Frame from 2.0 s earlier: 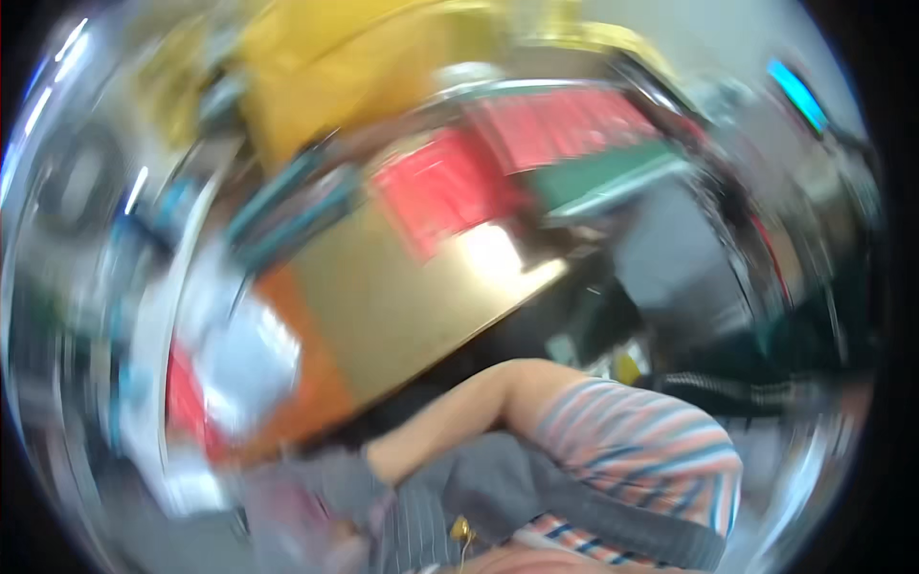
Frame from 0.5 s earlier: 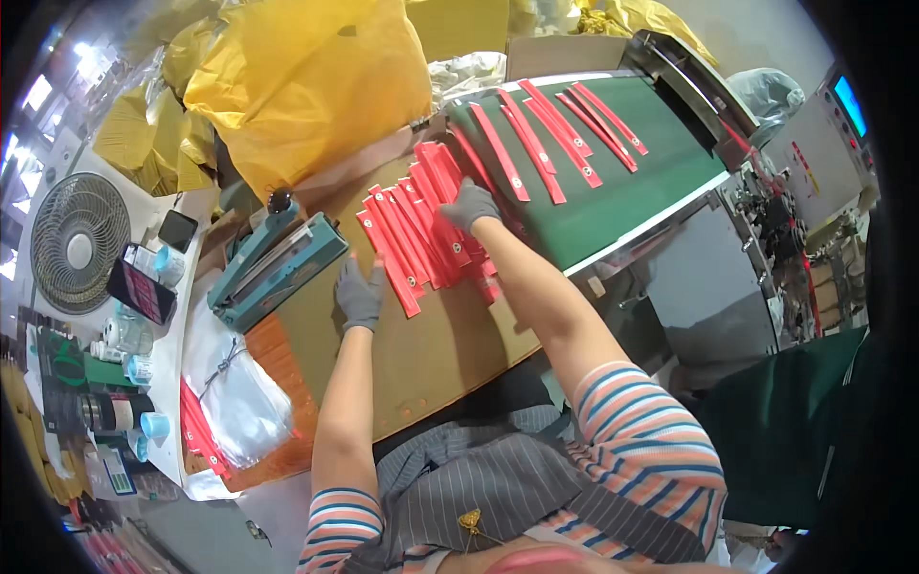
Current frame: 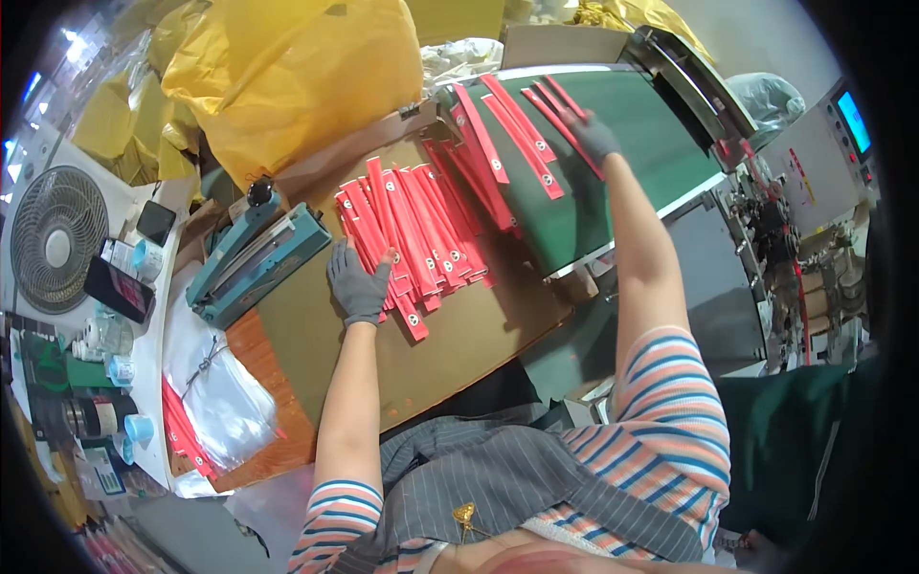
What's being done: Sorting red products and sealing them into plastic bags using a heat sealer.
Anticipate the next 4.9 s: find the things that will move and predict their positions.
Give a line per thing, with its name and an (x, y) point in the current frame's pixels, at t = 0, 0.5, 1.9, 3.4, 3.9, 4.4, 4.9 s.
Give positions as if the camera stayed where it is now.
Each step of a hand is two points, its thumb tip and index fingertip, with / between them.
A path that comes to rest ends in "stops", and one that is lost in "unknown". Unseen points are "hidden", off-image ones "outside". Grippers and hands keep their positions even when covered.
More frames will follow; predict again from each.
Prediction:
bundle of red paper sleeves: (408, 238) (406, 241) (408, 455) (493, 464) (457, 447) (384, 439) (333, 369)
small clear plastic bag: hidden hidden hidden (390, 344) (443, 385) (385, 445) (329, 369)
left hand: (388, 253)/(348, 238) (379, 217)/(369, 223) (374, 402)/(374, 378) (284, 288)/(294, 282) (390, 425)/(384, 430) (316, 315)/(306, 311) (272, 280)/(283, 284)
right hand: (556, 118)/(574, 120) (419, 180)/(451, 183) (364, 377)/(349, 380) (424, 363)/(387, 337) (461, 413)/(412, 390) (371, 299)/(376, 286) (392, 198)/(390, 197)

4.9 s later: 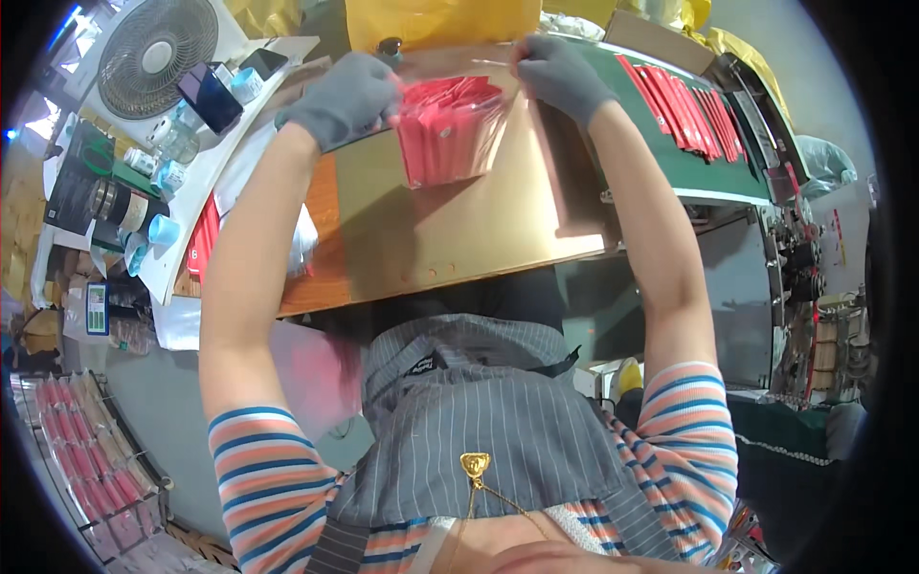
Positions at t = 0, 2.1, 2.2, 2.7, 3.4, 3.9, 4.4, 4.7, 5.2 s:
bundle of red paper sleeves: (448, 129) (337, 194) (349, 196) stops
bundle of red paper sleeves: hidden (518, 124) (518, 124) (518, 124) (480, 138) (486, 146) (469, 142) stops
small clear plastic bag: (448, 123) (337, 194) (349, 196) stops
left hand: (397, 88)/(399, 102) (325, 173)/(308, 186) (341, 153)/(324, 145) (441, 168)/(412, 146) (456, 152)/(431, 129) (458, 159)/(433, 135) (445, 145)/(420, 126) stops
right hand: (516, 67)/(512, 69) (391, 182)/(417, 136) (431, 245)/(448, 201) (442, 265)/(449, 226) (490, 117)/(509, 116) (518, 241)/(541, 214) (504, 231)/(524, 209) stops

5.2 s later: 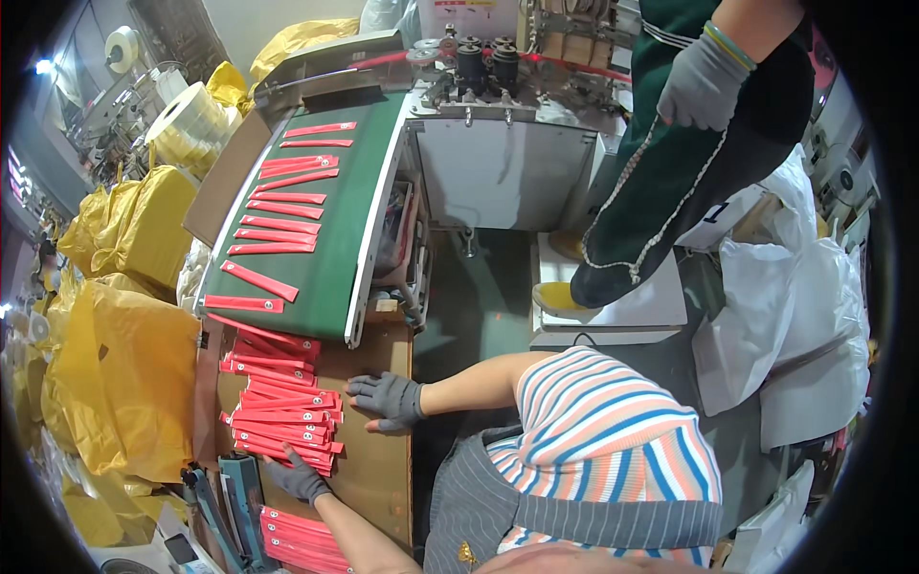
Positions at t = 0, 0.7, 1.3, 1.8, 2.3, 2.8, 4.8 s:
bundle of red paper sleeves: (284, 418) (292, 421) (286, 413) (288, 430) (247, 458) (404, 503) (409, 492)
left hand: (283, 445)/(261, 455) (294, 445)/(269, 456) (299, 440)/(271, 454) (258, 432)/(266, 420) (273, 490)/(220, 483) (350, 500)/(348, 475) (407, 505)/(422, 522)
right hand: (373, 427)/(354, 402) (285, 309)/(270, 268) (267, 336)/(248, 294) (264, 439)/(272, 423) (272, 433)/(235, 410) (332, 525)/(300, 522) (416, 490)/(414, 480)

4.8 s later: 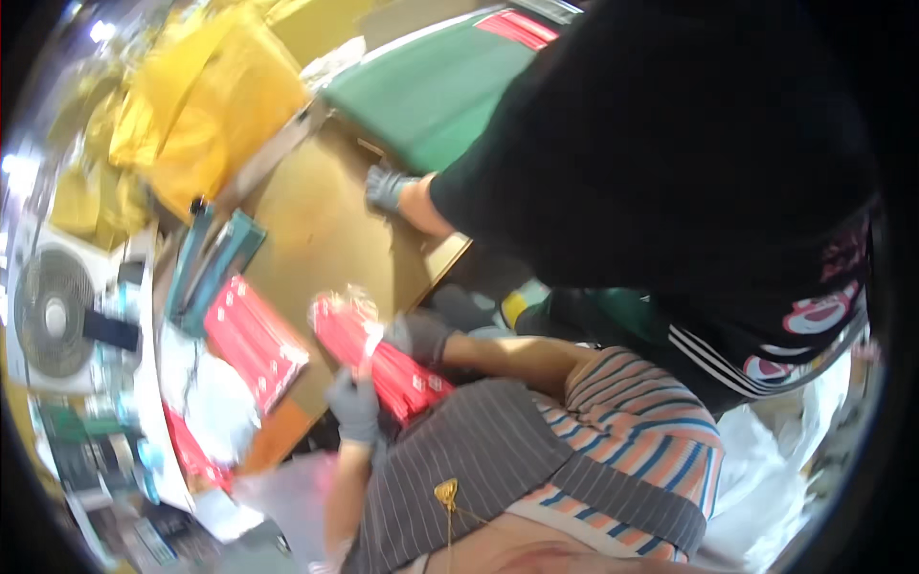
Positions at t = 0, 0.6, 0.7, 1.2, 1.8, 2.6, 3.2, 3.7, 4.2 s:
bundle of red paper sleeves: (373, 356) (286, 299) (288, 293) (252, 274) (274, 322) (251, 326) (318, 374) (264, 573) (331, 518)
small clear plastic bag: (349, 327) (295, 305) (294, 298) (250, 272) (268, 316) (250, 324) (312, 370) (264, 573) (331, 518)
large translucent plastic bag: (290, 502) (290, 502) (290, 502) (290, 502) (290, 502) (290, 502) (290, 502) (375, 525) (334, 534)
left hand: (364, 363)/(362, 389) (237, 315)/(230, 310) (228, 305)/(233, 310) (189, 272)/(198, 263) (246, 300)/(245, 296) (232, 335)/(223, 344) (288, 378)/(290, 366) (348, 573)/outside outside
right hand: (382, 358)/(386, 349) (317, 257)/(313, 252) (288, 215)/(281, 216) (255, 183)/(256, 169) (209, 212)/(223, 200) (219, 218)/(221, 213) (327, 359)/(313, 363) (258, 560)/(236, 550) (306, 514)/(305, 509)

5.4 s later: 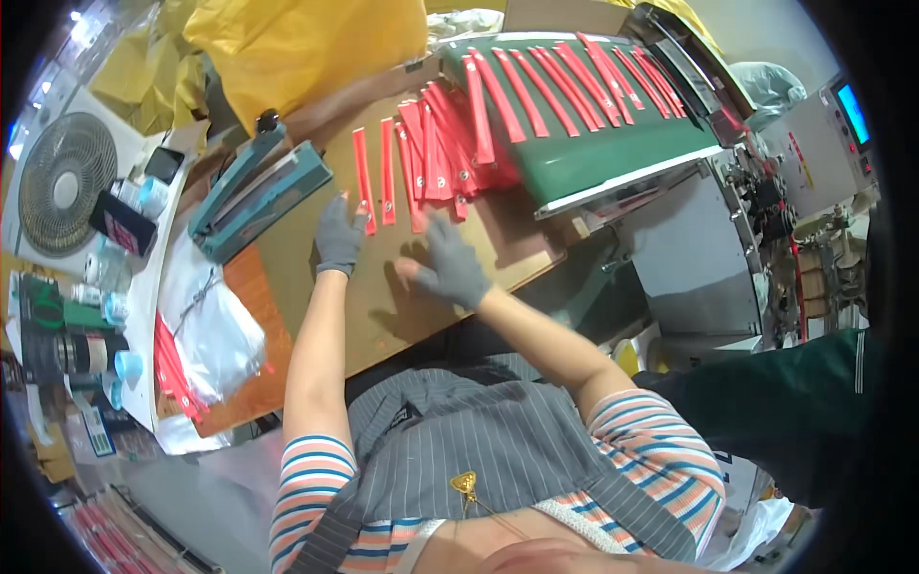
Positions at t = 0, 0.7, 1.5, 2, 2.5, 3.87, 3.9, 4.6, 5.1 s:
bundle of red paper sleeves: (438, 151) (387, 180) (413, 177) (413, 182) (419, 176) (335, 272) (335, 292) (397, 375) (429, 367)
left hand: (364, 206)/(348, 196) (371, 199)/(344, 184) (367, 206)/(338, 186) (383, 215)/(352, 190) (389, 189)/(368, 183) (376, 295)/(342, 233) (371, 305)/(345, 245) (209, 354)/(207, 356) (263, 296)/(285, 301)
right hand: (404, 267)/(418, 218) (422, 176)/(438, 158) (448, 262)/(457, 230) (601, 85)/(622, 95) (436, 124)/(463, 119) (327, 307)/(316, 206) (323, 307)/(309, 214) (336, 291)/(333, 297) (389, 272)/(362, 267)

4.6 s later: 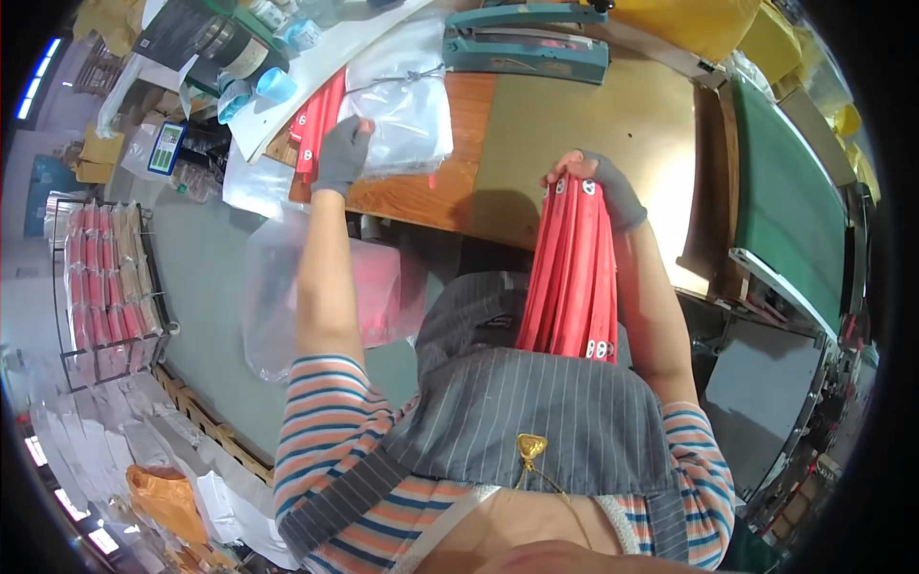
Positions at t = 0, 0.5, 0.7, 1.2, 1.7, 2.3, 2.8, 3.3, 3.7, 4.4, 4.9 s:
bundle of red paper sleeves: (572, 270) (590, 284) (588, 285) (566, 280) (647, 94) (625, 121) (560, 151) (525, 123) (518, 116) (502, 136) (502, 136)
small clear plastic bag: hidden (535, 159) (522, 130) (561, 245) (644, 90) (620, 121) (559, 141) (525, 122) (517, 117) (501, 134) (501, 134)
left hand: (371, 131)/(364, 133) (500, 114)/(514, 135) (629, 156)/(611, 164) (576, 305)/(554, 307) (597, 37)/(600, 39) (632, 60)/(633, 46) (553, 102)/(550, 98) (511, 80)/(506, 83) (502, 86)/(501, 88) (435, 133)/(416, 128) (380, 117)/(364, 112)
right hand: (576, 162)/(560, 165) (625, 185)/(598, 164) (621, 177)/(591, 148) (598, 297)/(586, 284) (717, 98)/(718, 93) (661, 104)/(680, 82) outside/(612, 1) (583, 25)/(590, 31) (573, 35)/(588, 32) (540, 168)/(561, 144) (598, 190)/(591, 184)

